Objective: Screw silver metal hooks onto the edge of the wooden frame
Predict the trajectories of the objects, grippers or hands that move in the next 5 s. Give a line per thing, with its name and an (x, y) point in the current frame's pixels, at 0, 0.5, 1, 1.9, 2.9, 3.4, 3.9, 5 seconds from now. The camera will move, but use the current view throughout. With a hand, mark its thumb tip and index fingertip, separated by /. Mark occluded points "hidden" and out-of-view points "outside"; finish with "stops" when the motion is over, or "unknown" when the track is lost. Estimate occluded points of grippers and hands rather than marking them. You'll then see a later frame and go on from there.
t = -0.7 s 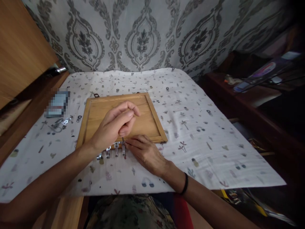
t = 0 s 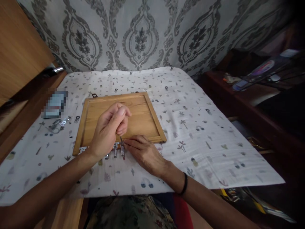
left hand: (129, 105)/(128, 117) (119, 110)/(129, 114) (128, 124)/(127, 121) (116, 131)/(117, 118) (119, 133)/(121, 125) (115, 137)/(123, 127) (116, 138)/(124, 128) (118, 125)/(122, 130)

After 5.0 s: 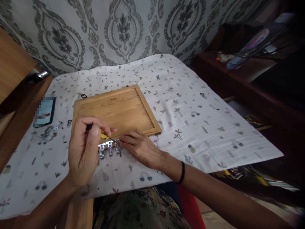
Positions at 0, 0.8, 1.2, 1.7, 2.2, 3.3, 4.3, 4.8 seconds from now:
yellow and black screwdriver: (102, 135) (104, 135) (106, 130) (104, 130) (104, 133) (107, 130) stops
left hand: (98, 124)/(105, 128) (99, 114)/(99, 124) (115, 111)/(116, 115) (105, 107)/(106, 115) (107, 107)/(107, 112) (114, 110)/(114, 112) (112, 104)/(117, 116) (108, 104)/(117, 117)

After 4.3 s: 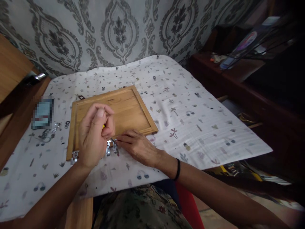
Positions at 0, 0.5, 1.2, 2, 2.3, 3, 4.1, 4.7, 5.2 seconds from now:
yellow and black screwdriver: (104, 128) (104, 128) (105, 128) (106, 130) (106, 129) hidden (100, 140) (126, 121) (129, 120)
left hand: (108, 104)/(113, 116) (103, 105)/(113, 116) (109, 108)/(113, 116) (112, 112)/(116, 120) (112, 107)/(115, 120) unknown
right hand: (120, 145)/(115, 144) (120, 145)/(115, 144) (121, 146)/(115, 144) (120, 145)/(115, 143) (120, 145)/(115, 143) (120, 146)/(115, 144) (121, 143)/(115, 142) (112, 135)/(105, 119) (120, 123)/(116, 118)

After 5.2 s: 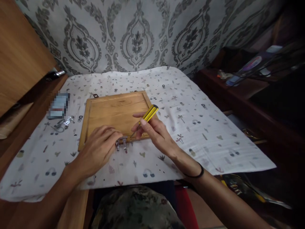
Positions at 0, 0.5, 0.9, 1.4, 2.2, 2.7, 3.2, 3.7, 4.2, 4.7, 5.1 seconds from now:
yellow and black screwdriver: (145, 119) (142, 120) (137, 121) (131, 121) (124, 123) (118, 119) (119, 121) (122, 120) (120, 122) (121, 120) (120, 122)
left hand: (114, 145)/(125, 143) (117, 144)/(121, 144) (118, 143)/(120, 146) (118, 143)/(118, 148) (118, 144)/(121, 145) (119, 144)/(120, 146) (119, 145)/(121, 144) (119, 145)/(120, 145) (119, 145)/(120, 144) (119, 145)/(120, 146) (119, 144)/(119, 146)
right hand: (138, 120)/(132, 116) (135, 120)/(131, 127) (130, 119)/(127, 120) (124, 122)/(125, 126) (114, 125)/(122, 130) (119, 105)/(112, 114) (114, 112)/(117, 125) (126, 96)/(123, 124) (112, 104)/(116, 124) (118, 95)/(121, 119) (115, 105)/(108, 121)

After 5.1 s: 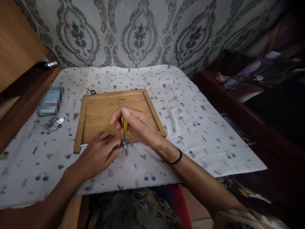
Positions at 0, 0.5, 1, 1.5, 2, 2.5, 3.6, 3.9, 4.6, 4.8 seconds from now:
yellow and black screwdriver: (125, 125) (125, 124) (138, 123) (135, 126) (130, 127) (132, 125) (138, 122) (139, 123) (130, 126) (132, 125)
right hand: (120, 106)/(111, 123) (113, 102)/(129, 121) (148, 87)/(142, 123) (141, 96)/(138, 126) (130, 107)/(132, 134) (127, 105)/(131, 131) (145, 99)/(138, 128) (143, 101)/(138, 129) (126, 106)/(129, 134) (132, 104)/(132, 131)

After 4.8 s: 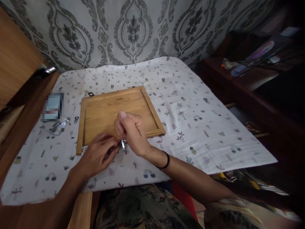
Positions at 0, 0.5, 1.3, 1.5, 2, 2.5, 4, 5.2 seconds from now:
yellow and black screwdriver: (122, 129) (113, 133) (120, 133) (117, 132) (121, 130) (121, 129) (127, 133) (115, 131)
left hand: (116, 148)/(118, 149) (115, 148)/(118, 149) (113, 144)/(116, 145) (109, 135)/(111, 131) (120, 128)/(120, 122) (120, 128)/(119, 123) (124, 116)/(124, 143) (118, 107)/(120, 122)
right hand: (119, 109)/(124, 134) (98, 119)/(118, 139) (110, 117)/(113, 135) (113, 118)/(104, 112) (125, 125)/(117, 123) (126, 142)/(123, 140) stops

